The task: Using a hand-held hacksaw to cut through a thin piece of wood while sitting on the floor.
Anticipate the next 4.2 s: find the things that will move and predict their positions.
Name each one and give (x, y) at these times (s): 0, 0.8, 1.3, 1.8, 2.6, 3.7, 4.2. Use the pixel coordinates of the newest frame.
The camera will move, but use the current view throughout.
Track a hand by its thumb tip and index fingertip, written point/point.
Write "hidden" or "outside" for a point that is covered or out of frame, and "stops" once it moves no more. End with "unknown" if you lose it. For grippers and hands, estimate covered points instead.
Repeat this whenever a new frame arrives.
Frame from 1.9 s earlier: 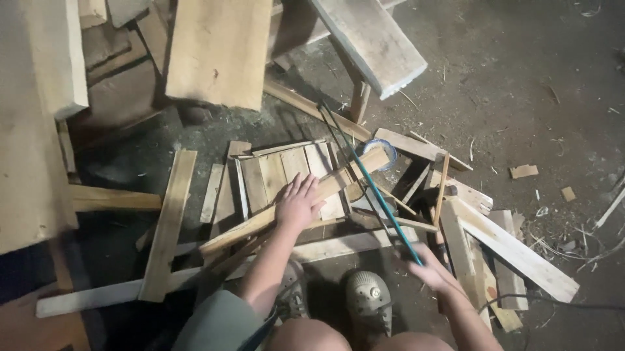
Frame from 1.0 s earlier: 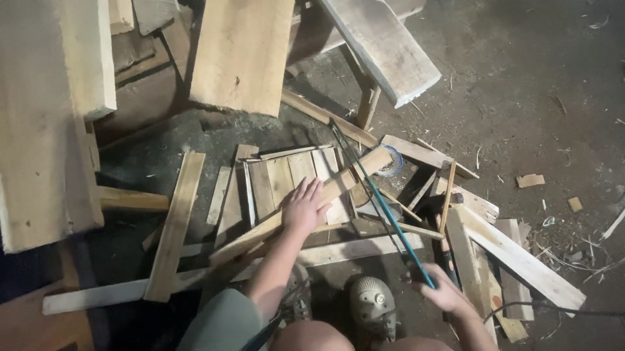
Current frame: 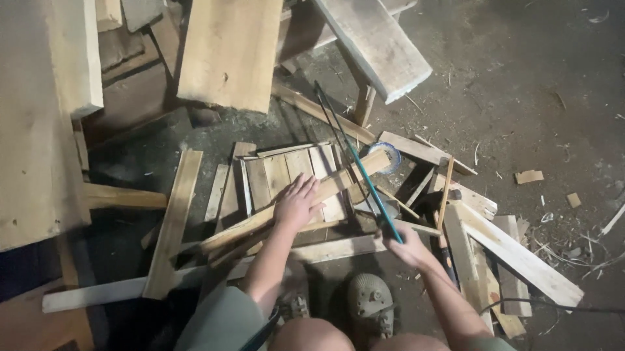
teal-framed hacksaw: (358, 164) (354, 165) (375, 192) (379, 203) (370, 185) (366, 176) (383, 213)
right hand: (388, 243)/(380, 244) (380, 235)/(382, 236) (397, 268)/(400, 274) (402, 285)/(396, 285) (394, 269)/(390, 268) (393, 257)/(386, 254) (412, 297)/(411, 299)

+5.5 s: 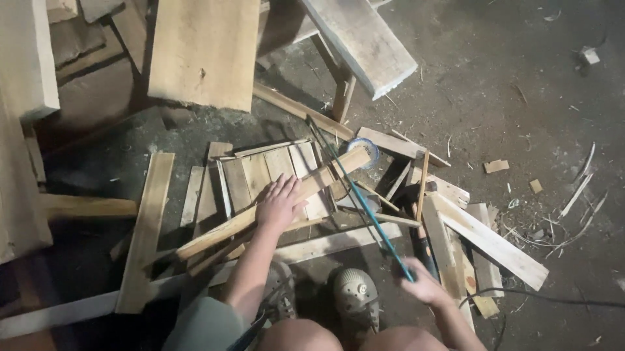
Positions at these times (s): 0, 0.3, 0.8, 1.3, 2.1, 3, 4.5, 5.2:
teal-framed hacksaw: (360, 199) (343, 158) (352, 185) (371, 209) (361, 204) (337, 152) (350, 168) (356, 180)
right hand: (397, 280)/(394, 269) (370, 238)/(375, 240) (386, 260)/(390, 263) (399, 292)/(403, 293) (395, 286)/(393, 276) (368, 228)/(371, 231) (382, 247)/(381, 249) (378, 260)/(379, 261)

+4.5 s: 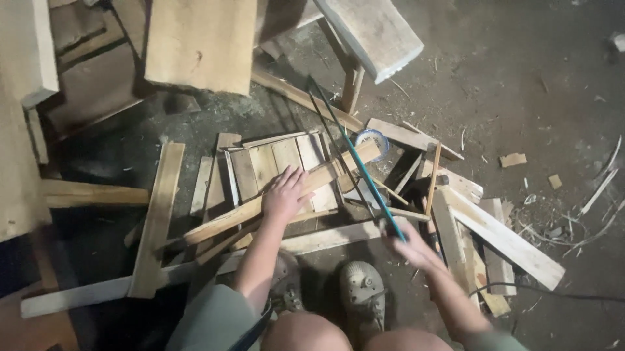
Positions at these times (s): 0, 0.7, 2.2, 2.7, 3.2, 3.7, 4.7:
teal-framed hacksaw: (356, 161) (363, 173) (375, 207) (358, 172) (350, 150) (372, 194) (349, 157)
right hand: (388, 242)/(386, 244) (383, 255)/(384, 256) (405, 287)/(401, 285) (387, 254)/(385, 249) (380, 230)/(383, 235) (401, 272)/(393, 271) (378, 236)/(378, 234)

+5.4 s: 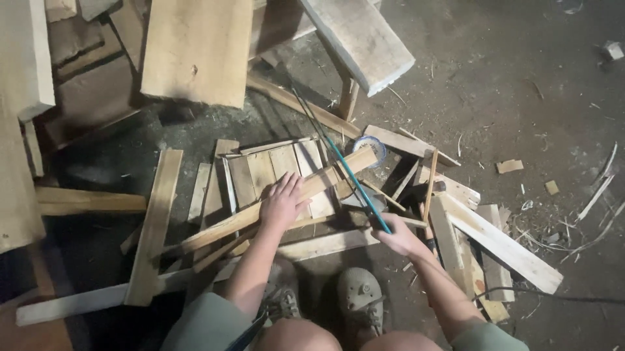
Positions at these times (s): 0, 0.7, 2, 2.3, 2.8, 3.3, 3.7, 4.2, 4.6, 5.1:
teal-framed hacksaw: (341, 161) (345, 161) (343, 164) (357, 183) (340, 158) (354, 185) (359, 180) (344, 151) (365, 207) (359, 192)
right hand: (374, 235)/(372, 234) (370, 242)/(371, 242) (369, 245)/(373, 243) (388, 266)/(382, 261) (368, 239)/(371, 237) (385, 262)/(380, 262) (388, 268)/(380, 258) (366, 232)/(365, 233) (394, 285)/(389, 284) (381, 274)/(377, 272)

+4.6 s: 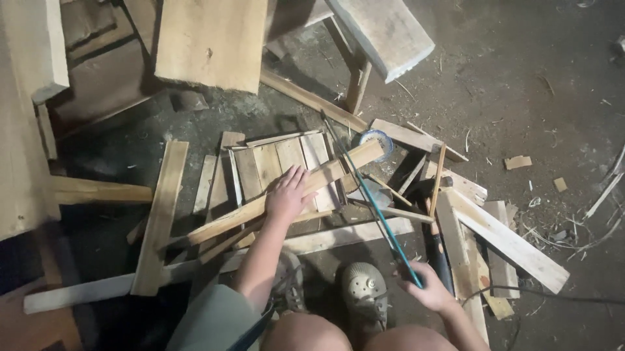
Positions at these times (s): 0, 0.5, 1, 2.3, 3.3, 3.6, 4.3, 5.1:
teal-framed hacksaw: (371, 200) (365, 184) (351, 146) (353, 154) (350, 142) (348, 145) (369, 183) (363, 183)
right hand: (400, 277)/(395, 277) (387, 267)/(383, 265) (375, 229)/(374, 227) (381, 235)/(382, 236) (374, 227)/(371, 223) (371, 227)/(369, 226) (395, 267)/(389, 268) (387, 259)/(382, 263)

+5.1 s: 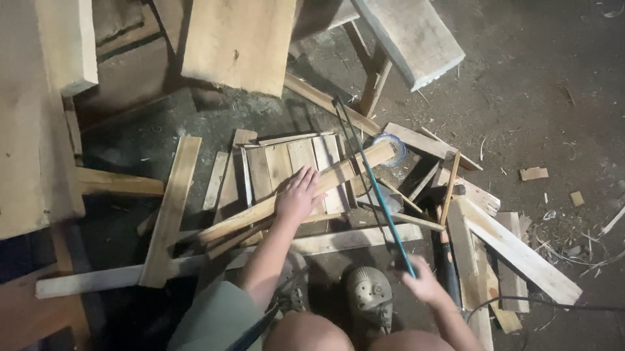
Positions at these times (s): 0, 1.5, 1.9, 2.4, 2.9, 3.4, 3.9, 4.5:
teal-framed hacksaw: (375, 187) (370, 170) (382, 175) (367, 148) (375, 178) (378, 192) (360, 152) (358, 144)
right hand: (396, 266)/(391, 269) (390, 250)/(390, 251) (399, 256)/(397, 260) (386, 230)/(386, 233) (396, 262)/(394, 263) (403, 276)/(397, 275) (386, 233)/(386, 233) (382, 226)/(383, 226)

